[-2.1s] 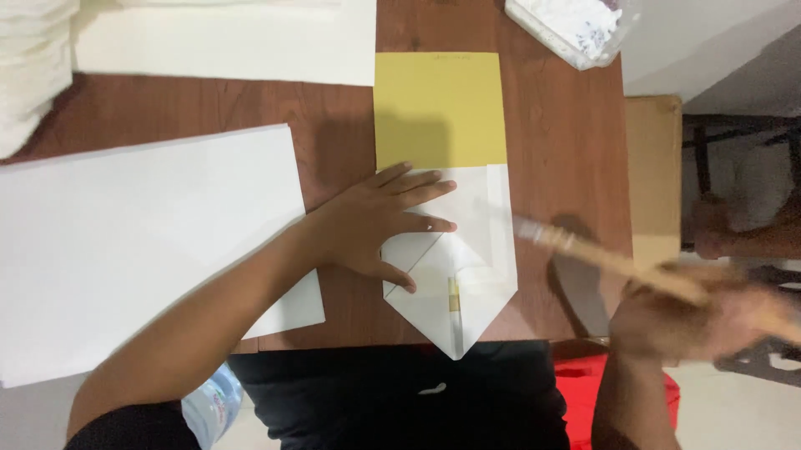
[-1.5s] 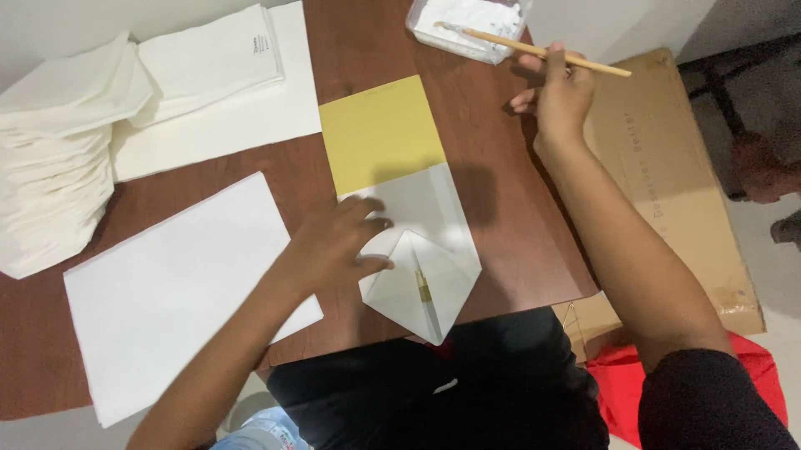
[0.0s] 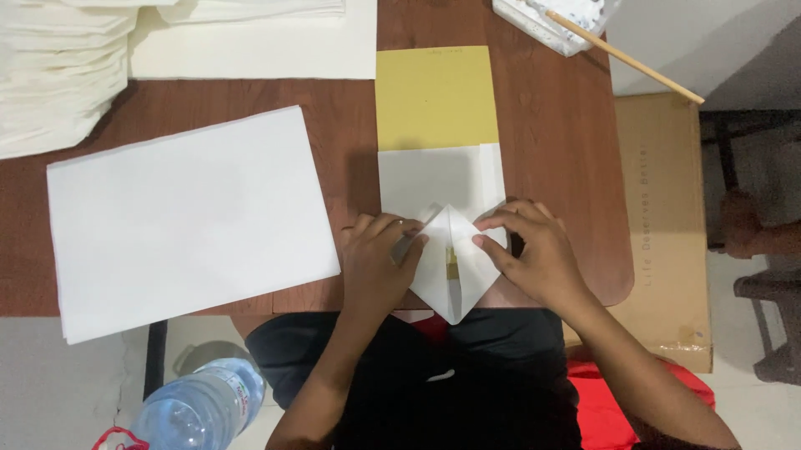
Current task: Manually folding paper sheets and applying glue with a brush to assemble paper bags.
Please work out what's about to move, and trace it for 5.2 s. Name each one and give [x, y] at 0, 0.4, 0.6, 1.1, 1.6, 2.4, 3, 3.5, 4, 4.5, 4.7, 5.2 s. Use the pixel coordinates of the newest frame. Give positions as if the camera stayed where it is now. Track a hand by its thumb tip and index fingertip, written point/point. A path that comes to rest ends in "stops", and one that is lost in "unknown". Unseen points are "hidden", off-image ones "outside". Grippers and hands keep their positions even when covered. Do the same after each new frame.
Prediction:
wooden glue brush: [613, 51] [613, 51] [613, 51] [613, 51] [613, 51] [613, 51] [613, 51] [613, 51] [613, 51] [613, 51] [613, 51] [635, 33]
white paper bag: [444, 225] [443, 225] [443, 224] [443, 227] [443, 233] [443, 237] [446, 241] [452, 234] [453, 235] [454, 227] [455, 225] [460, 219]
yellow cardboard template: [437, 106] [437, 106] [437, 106] [440, 109] [448, 114] [454, 118] [461, 123] [443, 114] [441, 117] [442, 98] stops
left hand: [422, 235]/[422, 226] [421, 232]/[423, 228] [417, 236]/[422, 231] [415, 240]/[420, 233] [410, 247]/[413, 243] [406, 251]/[421, 244] [409, 255]/[421, 245] [448, 309]/[447, 261] [459, 348]/[458, 269] [458, 333]/[454, 260] [439, 297]/[434, 249] [431, 288]/[428, 240]
right hand: [482, 240]/[476, 227] [474, 236]/[471, 227] [474, 236]/[469, 232] [465, 240]/[464, 243] [463, 252]/[471, 262] [462, 270]/[466, 268] [472, 320]/[464, 282] [475, 323]/[478, 261] [460, 344]/[459, 272] [477, 325]/[458, 265] [552, 223]/[538, 194] [654, 46]/[652, 35]

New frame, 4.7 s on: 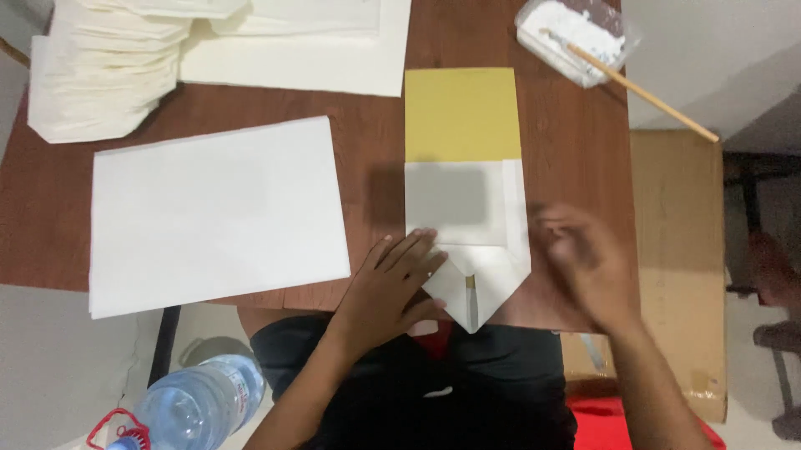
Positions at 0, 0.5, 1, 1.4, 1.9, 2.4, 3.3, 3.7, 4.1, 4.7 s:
wooden glue brush: [630, 85] [658, 71] [717, 76] [716, 79] [752, 85] [626, 249] [567, 310] [572, 305] [566, 292] [566, 286]
white paper bag: [467, 238] [472, 233] [469, 230] [469, 231] [473, 226] [470, 201] stops
left hand: [445, 306]/[445, 259] [439, 296]/[440, 250] [437, 297]/[441, 249] [437, 298]/[441, 248] [440, 288]/[442, 241] [437, 249]/[442, 223] [430, 243]/[439, 222] stops
right hand: [562, 243]/[550, 215] [674, 84]/[672, 75] [708, 88]/[686, 87] [702, 89]/[673, 91] [756, 98]/[734, 91] [695, 270]/[683, 269] [615, 346]/[617, 341] [612, 342]/[602, 346] [600, 331]/[604, 351] [609, 331]/[609, 335]

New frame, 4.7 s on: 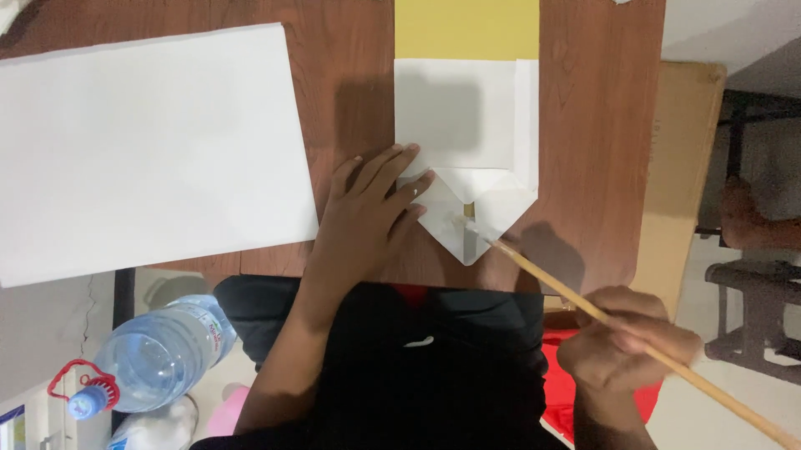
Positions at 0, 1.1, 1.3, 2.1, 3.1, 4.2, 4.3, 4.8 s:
wooden glue brush: [619, 329] [610, 334] [616, 342] [615, 345] [669, 278] [642, 359] [630, 363] [604, 360]
left hand: [418, 205]/[429, 179] [402, 200]/[428, 179] [413, 202]/[427, 179] [423, 206]/[427, 178] stops
right hand: [626, 332]/[619, 328] [623, 339]/[614, 321] [609, 330]/[590, 336] [616, 348]/[619, 350] [714, 282]/[693, 282] [663, 372]/[650, 356] [631, 365]/[627, 352] [626, 390]/[621, 373]

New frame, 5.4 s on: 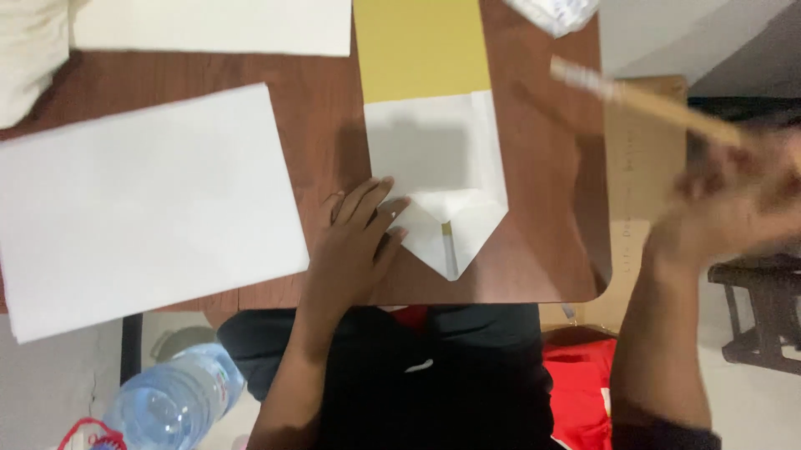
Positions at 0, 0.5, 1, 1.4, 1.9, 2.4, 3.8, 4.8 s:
wooden glue brush: [682, 115] [648, 12] [681, 23] stops
white paper bag: [437, 177] [437, 183] [438, 179] [434, 179] [437, 180] [437, 179] [438, 173] [441, 157]
left hand: [401, 228]/[405, 202] [407, 233]/[415, 204] [414, 236]/[416, 203] [431, 235]/[431, 208] [427, 226]/[426, 213] [422, 228]/[425, 214] [419, 225]/[426, 212] [449, 230]/[436, 215]
right hand: [781, 154]/[756, 154] outside/[645, 18] [625, 93]/[625, 98] [463, 286]/[463, 288] [461, 280]/[466, 271] [465, 267]/[468, 263] [467, 241]/[470, 242] [468, 218]/[467, 215]

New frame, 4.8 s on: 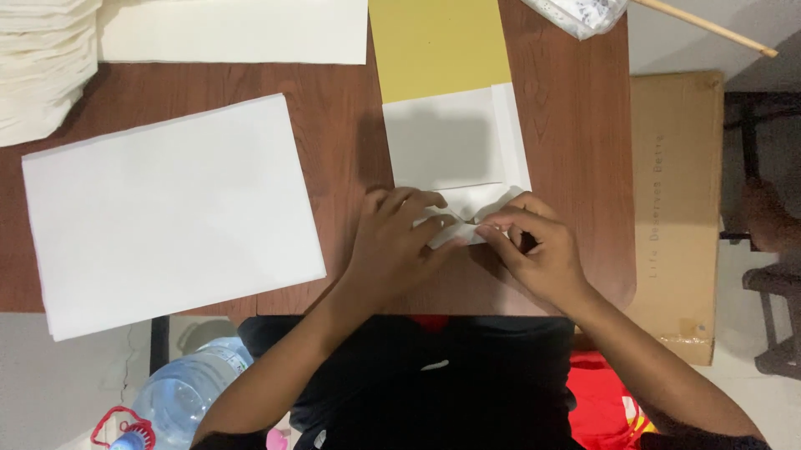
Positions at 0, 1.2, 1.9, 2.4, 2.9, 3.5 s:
white paper bag: [457, 167] [460, 160] [463, 157] [466, 161] [467, 184] [476, 284]
yellow cardboard template: [439, 50] [439, 50] [439, 50] [439, 50] [439, 50] [443, 157]
left hand: [463, 242]/[451, 226] [460, 215]/[454, 213] [462, 207]/[462, 177] [470, 241]/[469, 222] [481, 314]/[469, 260] [447, 375]/[453, 362]
right hand: [483, 229]/[482, 227] [491, 212]/[495, 211] [491, 209]/[498, 172] [514, 223]/[512, 224] [509, 277]/[512, 263] [489, 332]/[495, 387]

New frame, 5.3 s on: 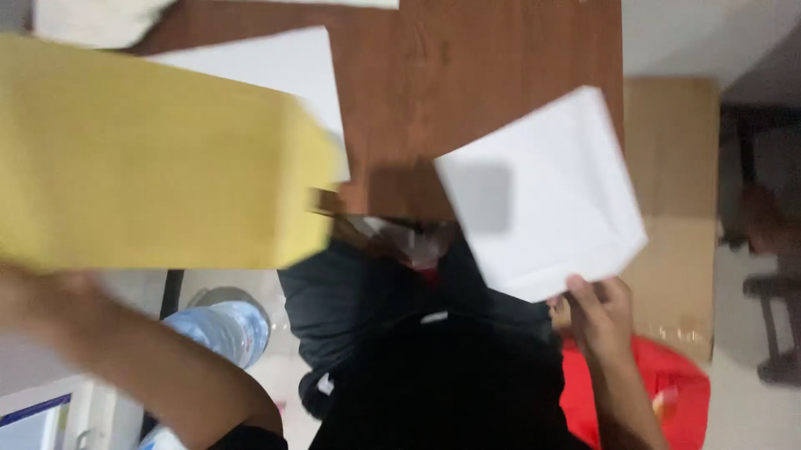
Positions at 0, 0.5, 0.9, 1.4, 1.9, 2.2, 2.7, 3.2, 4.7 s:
white paper bag: [544, 198] [692, 191] [490, 181] [364, 152] [397, 97] outside outside hidden hidden
yellow cardboard template: [150, 162] [444, 118] [433, 97] stops
flat white paper sheet: [269, 69] [269, 69] [269, 69] [269, 69] [269, 69] [269, 69] [269, 69] [238, 101] [220, 88]
left hand: outside [389, 46]/[340, 14] [422, 290]/[415, 283] [332, 268]/[340, 266] [334, 169]/[350, 200] outside/[248, 45] outside [175, 181]/[114, 186] [272, 171]/[278, 148]
right hand: [572, 279]/[566, 290] [599, 293]/[622, 249] [481, 271]/[484, 269] [401, 222]/[407, 252] [408, 189]/[400, 217] [445, 168]/[422, 187] [494, 180]/[469, 200] [613, 158]/[598, 168] [473, 199]/[461, 209]

